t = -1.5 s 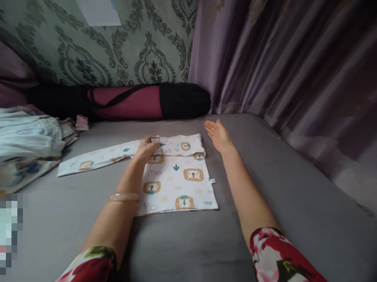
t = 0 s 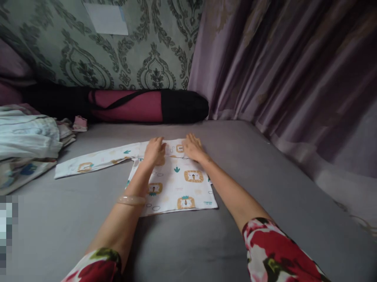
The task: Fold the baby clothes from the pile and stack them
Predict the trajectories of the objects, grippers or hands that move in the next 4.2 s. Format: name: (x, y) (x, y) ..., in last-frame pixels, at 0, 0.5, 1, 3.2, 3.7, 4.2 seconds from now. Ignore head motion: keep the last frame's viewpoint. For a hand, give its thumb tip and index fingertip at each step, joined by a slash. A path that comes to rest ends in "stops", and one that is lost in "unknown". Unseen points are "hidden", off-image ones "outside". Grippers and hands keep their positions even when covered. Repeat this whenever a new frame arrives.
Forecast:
left hand: (163, 143)/(164, 139) (173, 149)/(168, 141) (170, 148)/(165, 141) (85, 164)/(74, 162) (77, 165)/(67, 165) (62, 122)/(61, 121)
right hand: (186, 139)/(189, 133) (177, 146)/(178, 139) (179, 145)/(182, 138) (143, 151)/(146, 143) (138, 151)/(140, 143) (137, 153)/(139, 144)

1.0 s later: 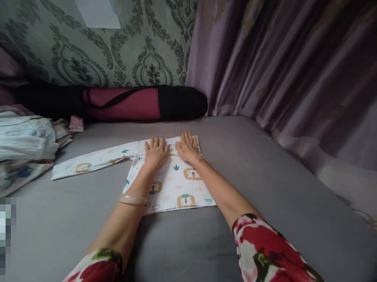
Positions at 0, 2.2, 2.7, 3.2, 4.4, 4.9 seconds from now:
white lion-print baby shirt: (175, 171) (175, 164) (175, 163) (173, 164) (167, 170) (169, 170)
left hand: (168, 145)/(163, 138) (83, 163)/(71, 162) (75, 165)/(64, 164) (54, 120)/(53, 119) (142, 103)/(140, 107) (137, 150)/(135, 139)
right hand: (177, 142)/(181, 134) (141, 148)/(144, 140) (136, 149)/(138, 141) (135, 151)/(137, 142) (157, 138)/(155, 136) (178, 132)/(172, 137)

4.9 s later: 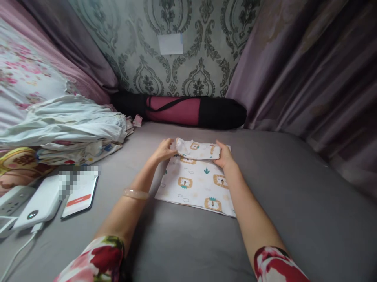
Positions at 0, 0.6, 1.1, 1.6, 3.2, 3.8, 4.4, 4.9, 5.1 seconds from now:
left hand: (177, 149)/(176, 140) (174, 155)/(179, 148) (178, 156)/(178, 152) (171, 156)/(171, 153) (189, 143)/(190, 141) (195, 150)/(187, 142) (190, 150)/(184, 141) (191, 150)/(186, 142) (192, 150)/(188, 142)
right hand: (213, 141)/(207, 144) (220, 151)/(219, 142) (225, 152)/(225, 145) (223, 151)/(227, 147) (211, 149)/(210, 144) (203, 154)/(206, 146) (214, 152)/(216, 146) stops

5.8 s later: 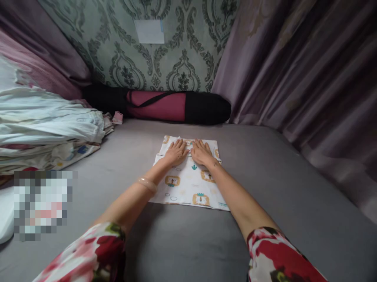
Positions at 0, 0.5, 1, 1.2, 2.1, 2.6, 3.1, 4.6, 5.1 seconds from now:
white lion-print baby shirt: (188, 169) (188, 169) (188, 169) (188, 169) (188, 169) (188, 169) (188, 170) (188, 176) (188, 184)
left hand: (187, 150)/(185, 142) (161, 162)/(161, 153) (162, 167)/(165, 161) (161, 167)/(162, 159) (168, 176)/(167, 162) (154, 205)/(160, 190) unknown
right hand: (191, 149)/(191, 141) (190, 155)/(194, 145) (217, 170)/(213, 163) (220, 171)/(218, 163) (209, 182)/(211, 169) (229, 214)/(220, 201) (234, 212)/(226, 211) (240, 214)/(224, 210) (237, 214)/(230, 212)

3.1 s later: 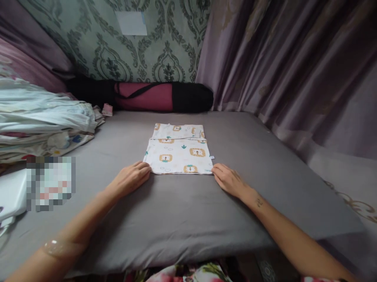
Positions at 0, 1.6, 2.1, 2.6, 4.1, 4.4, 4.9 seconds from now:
right hand: (217, 174)/(211, 175) (220, 171)/(208, 171) (217, 170)/(213, 171) (208, 138)/(207, 140) (206, 137)/(207, 134) (182, 142)/(178, 138) (178, 146)/(178, 139)

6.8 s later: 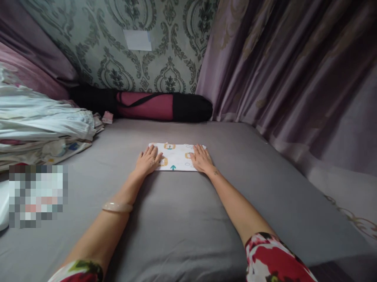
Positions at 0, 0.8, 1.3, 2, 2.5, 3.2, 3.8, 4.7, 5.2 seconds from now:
white lion-print baby shirt: (177, 157) (177, 157) (177, 157) (178, 157) (176, 157) (178, 157) (177, 157) (177, 156) (176, 129)
left hand: (160, 154)/(157, 149) (155, 155)/(155, 151) (152, 155)/(155, 150) (147, 152)/(152, 148) (140, 151)/(146, 146) (137, 150)/(142, 146) (148, 149)/(151, 145) (155, 147)/(156, 145) (149, 121)/(150, 116)
right hand: (191, 154)/(195, 147) (183, 153)/(185, 145) (170, 155)/(174, 146) (160, 153)/(165, 145) (153, 152)/(159, 144) (142, 155)/(147, 145) (174, 146)/(174, 140) (199, 148)/(197, 147) (206, 130)/(205, 128)

